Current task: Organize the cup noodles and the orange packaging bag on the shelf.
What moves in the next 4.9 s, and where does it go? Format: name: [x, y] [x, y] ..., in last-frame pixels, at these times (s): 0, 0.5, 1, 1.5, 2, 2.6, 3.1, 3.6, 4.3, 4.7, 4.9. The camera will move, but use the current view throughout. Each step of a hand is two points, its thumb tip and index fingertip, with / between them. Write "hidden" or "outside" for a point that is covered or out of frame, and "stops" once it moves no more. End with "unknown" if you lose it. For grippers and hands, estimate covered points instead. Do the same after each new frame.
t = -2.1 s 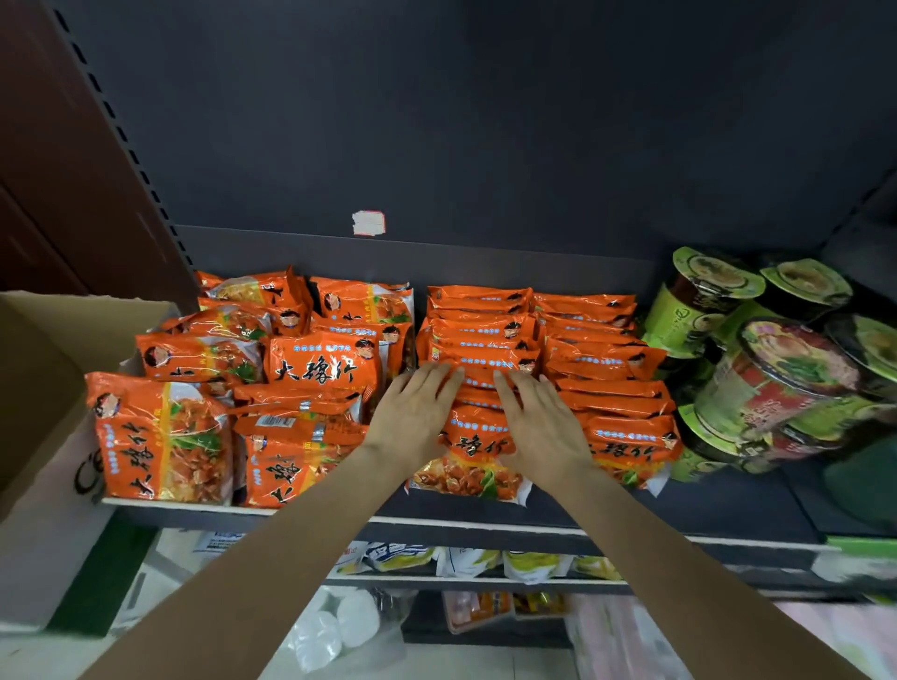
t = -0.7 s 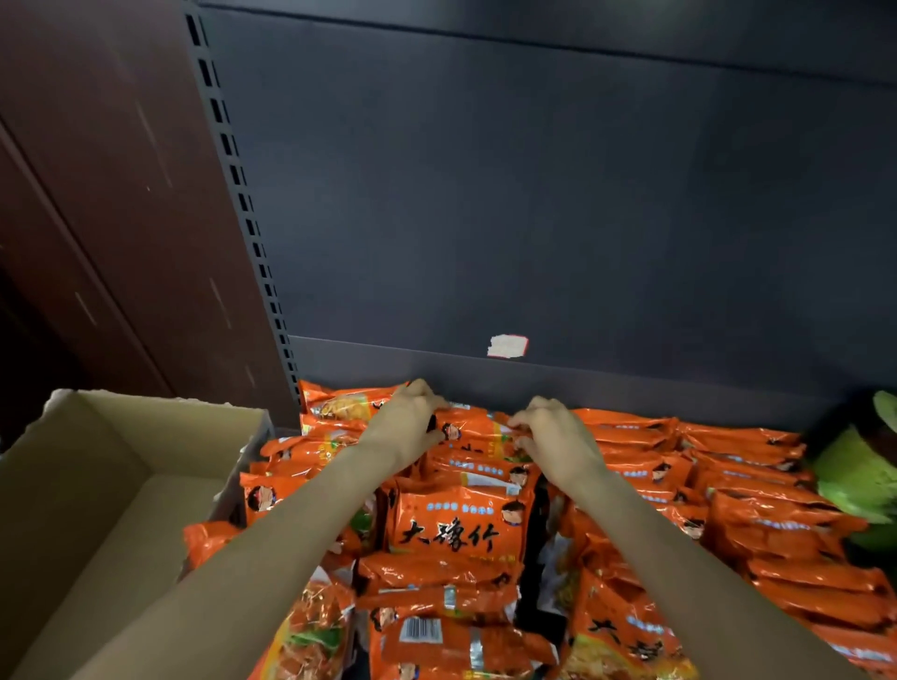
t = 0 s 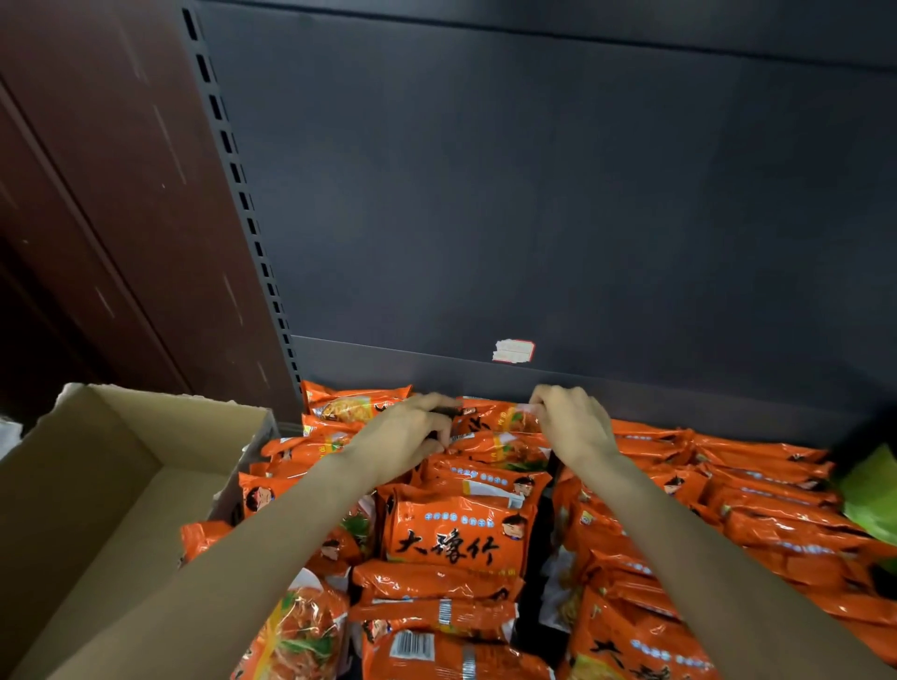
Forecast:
left hand: [443, 441]/[445, 445] [437, 397]/[440, 402] [481, 421]/[476, 399] [458, 426]/[474, 396] [462, 418]/[482, 392] [426, 451]/[445, 426] [439, 437]/[444, 427] [431, 435]/[438, 428] [443, 460]/[441, 434] [449, 487]/[446, 441] [453, 471]/[454, 437]
right hand: [544, 403]/[536, 404] [551, 422]/[536, 408] [510, 409]/[517, 417] [531, 422]/[530, 376] [522, 437]/[510, 404] [519, 463]/[512, 445] [525, 457]/[523, 436] [525, 482]/[510, 477] [497, 460]/[497, 438] [513, 477]/[511, 479] [519, 480]/[520, 487]

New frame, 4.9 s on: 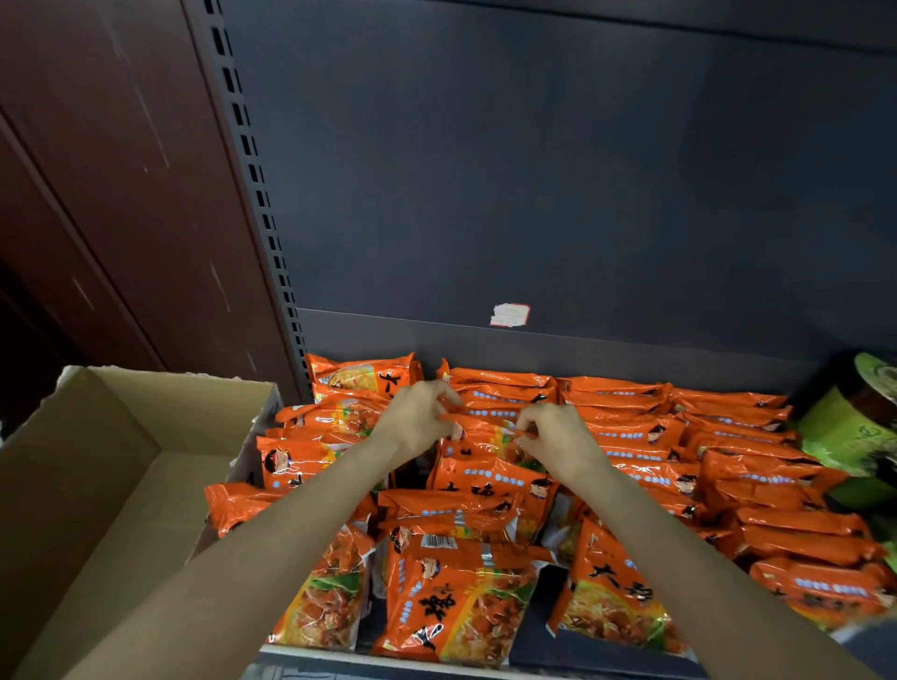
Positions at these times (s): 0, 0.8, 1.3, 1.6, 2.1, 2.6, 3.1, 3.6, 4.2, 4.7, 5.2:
orange noodle packet: [484, 437] [475, 436] [480, 437] [481, 444] [480, 446] [473, 443] [472, 450] [490, 461] stops
orange noodle packet: [491, 484] [491, 484] [491, 484] [491, 484] [491, 484] [466, 478] [468, 483] [489, 500] stops
orange noodle packet: [447, 513] [447, 513] [447, 513] [447, 513] [447, 513] [447, 513] [447, 513] [449, 538] [448, 550] [447, 553] [438, 550]
orange noodle packet: [458, 603] [458, 603] [458, 603] [458, 603] [458, 603] [458, 603] [458, 603] [458, 603] [454, 602] [475, 594] [477, 596]
left hand: [460, 428]/[458, 398] [428, 437]/[438, 423] [435, 417]/[443, 405] [433, 415]/[442, 405] [446, 423]/[454, 410] [438, 444]/[444, 422] [436, 481]/[445, 434] [421, 511]/[408, 484] [401, 545]/[401, 488] [421, 513]/[428, 492] [408, 489]/[415, 480]
right hand: [520, 434]/[521, 439] [500, 433]/[507, 427] [511, 432]/[521, 399] [512, 425]/[504, 407] [520, 434]/[518, 424] [498, 460]/[497, 440] [506, 467]/[499, 454] [470, 532]/[467, 485] [467, 592]/[476, 508] [521, 598]/[506, 511] [517, 602]/[520, 529]

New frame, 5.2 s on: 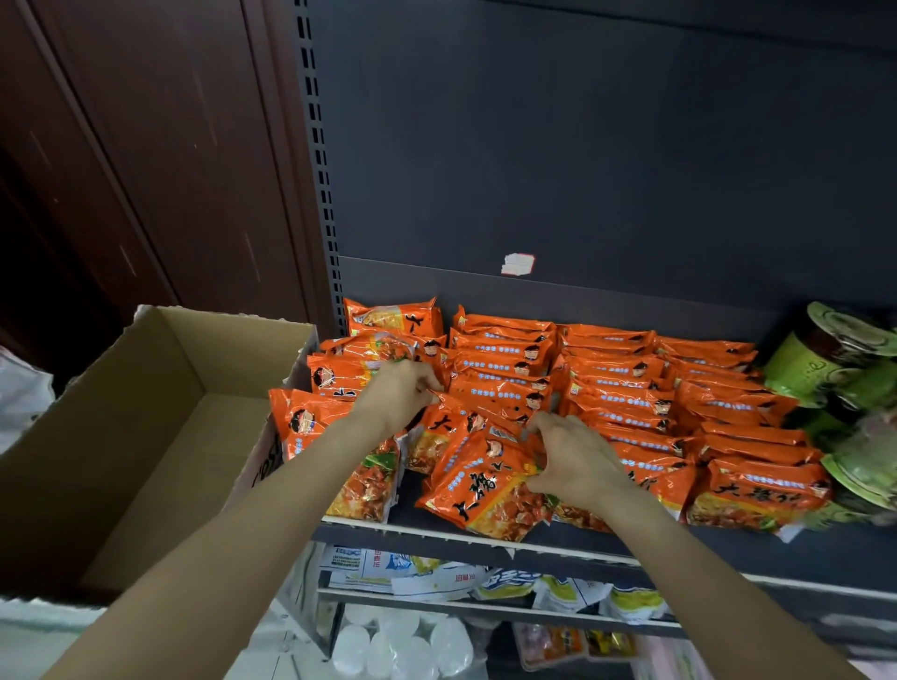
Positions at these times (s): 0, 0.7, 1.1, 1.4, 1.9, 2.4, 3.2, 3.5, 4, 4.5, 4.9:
orange noodle packet: [460, 423] [491, 421] [481, 414] [502, 410] [496, 425] [486, 430] [491, 429] [492, 417] [496, 419] [493, 427] [500, 416]
orange noodle packet: [486, 485] [483, 486] [480, 489] [475, 477] [495, 477] [505, 492] [499, 489] [491, 469] [494, 472] [496, 473] [511, 467]
left hand: [433, 392]/[438, 387] [475, 435]/[469, 391] [480, 452]/[474, 398] [496, 435]/[497, 386] [460, 448]/[478, 405] [455, 464]/[442, 394] [472, 464]/[460, 389] [475, 449]/[467, 381] [474, 453]/[477, 388] [468, 398]/[452, 361] [467, 356]/[449, 333]
right hand: [519, 477]/[523, 426] [508, 460]/[523, 414] [491, 457]/[504, 399] [504, 450]/[514, 412] [535, 474]/[541, 383] [515, 484]/[513, 409] [511, 476]/[522, 418] [506, 465]/[517, 410] [519, 484]/[526, 427] [495, 476]/[525, 391] [504, 401]/[528, 344]

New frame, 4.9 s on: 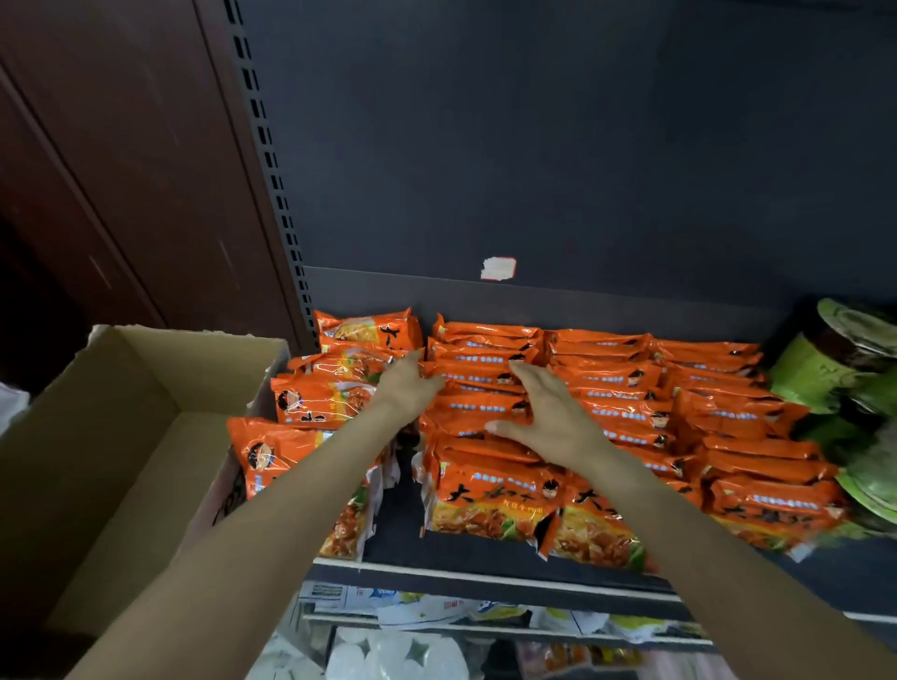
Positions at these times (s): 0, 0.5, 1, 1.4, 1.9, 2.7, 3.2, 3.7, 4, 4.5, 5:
orange noodle packet: [474, 407] [477, 404] [481, 403] [493, 398] [483, 407] [483, 408] [484, 403] hidden hidden hidden hidden
left hand: [444, 372]/[425, 346] [456, 363]/[430, 334] [466, 351]/[447, 320] [481, 396]/[480, 361] [467, 474]/[454, 397] [460, 372]/[424, 342] [452, 361]/[437, 338] [311, 330]/[322, 303] [319, 333]/[328, 308] [329, 333]/[334, 327] [313, 332]/[305, 337]
right hand: [484, 422]/[510, 356] [488, 420]/[508, 344] [491, 417]/[512, 340] [494, 415]/[507, 353] [511, 485]/[512, 401] [500, 408]/[521, 349] [483, 382]/[494, 339] [401, 342]/[412, 307] [391, 339]/[375, 310] [419, 322]/[409, 300] [400, 341]/[404, 314]

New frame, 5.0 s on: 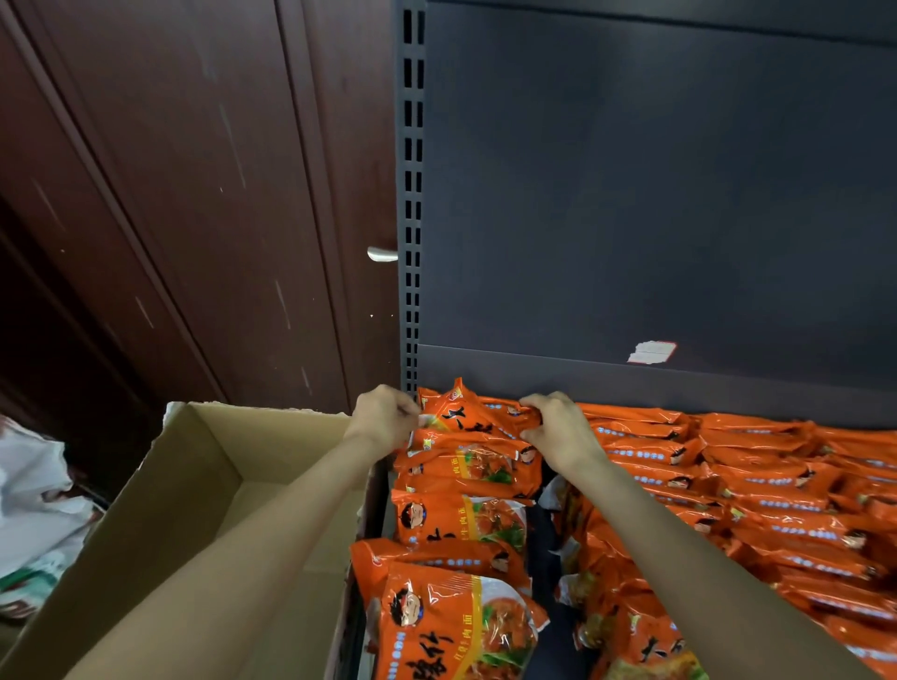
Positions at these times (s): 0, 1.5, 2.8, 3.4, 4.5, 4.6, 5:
orange noodle packet: [469, 467] [479, 456] [461, 444] stops
left hand: [423, 418]/[418, 426] [430, 445]/[445, 431] [407, 424]/[422, 426] [419, 433]/[448, 407] [431, 432]/[437, 435] [433, 426]/[443, 435] [418, 459]/[411, 462]
right hand: [523, 429]/[522, 393] [532, 415]/[523, 413] [525, 471]/[529, 427] [521, 471]/[530, 430] [508, 466]/[509, 438] [510, 463]/[504, 444] [498, 484]/[498, 470]

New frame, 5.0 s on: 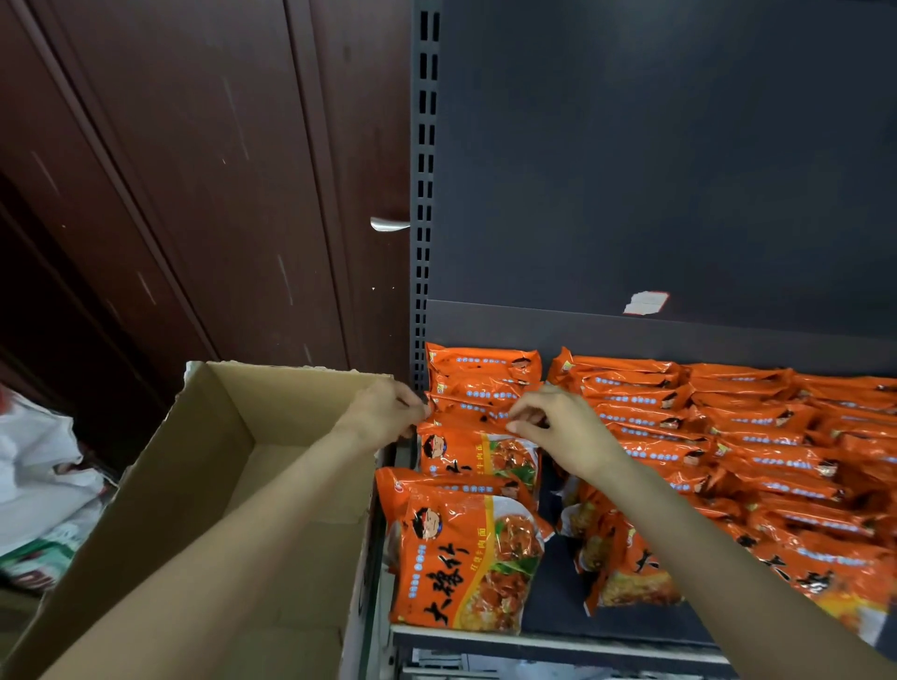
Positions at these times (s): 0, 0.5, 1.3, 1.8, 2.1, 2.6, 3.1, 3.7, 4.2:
orange noodle packet: [474, 398] [487, 395] [487, 395] [487, 395] [487, 395] [493, 398] [472, 399] stops
orange noodle packet: [478, 451] [482, 457] [501, 455] [488, 457] [479, 445] [487, 436] [467, 433] [464, 432] [463, 443]
orange noodle packet: [454, 485] [454, 485] [454, 485] [454, 485] [454, 485] [454, 485] [454, 485] [454, 485] [445, 506]
left hand: [430, 405]/[424, 409] [450, 425]/[455, 416] [471, 418]/[470, 406] [465, 437]/[469, 427] [454, 430]/[464, 418] [451, 420]/[463, 396] [404, 399]/[413, 401] [424, 427]/[411, 406] [397, 490]/[394, 458]
right hand: [506, 425]/[505, 414] [506, 451]/[495, 420] [524, 426]/[523, 428] [541, 468]/[524, 425] [519, 459]/[509, 464] [539, 444]/[531, 412] [518, 440]/[513, 405] [513, 443]/[514, 405] [495, 521]/[501, 522]

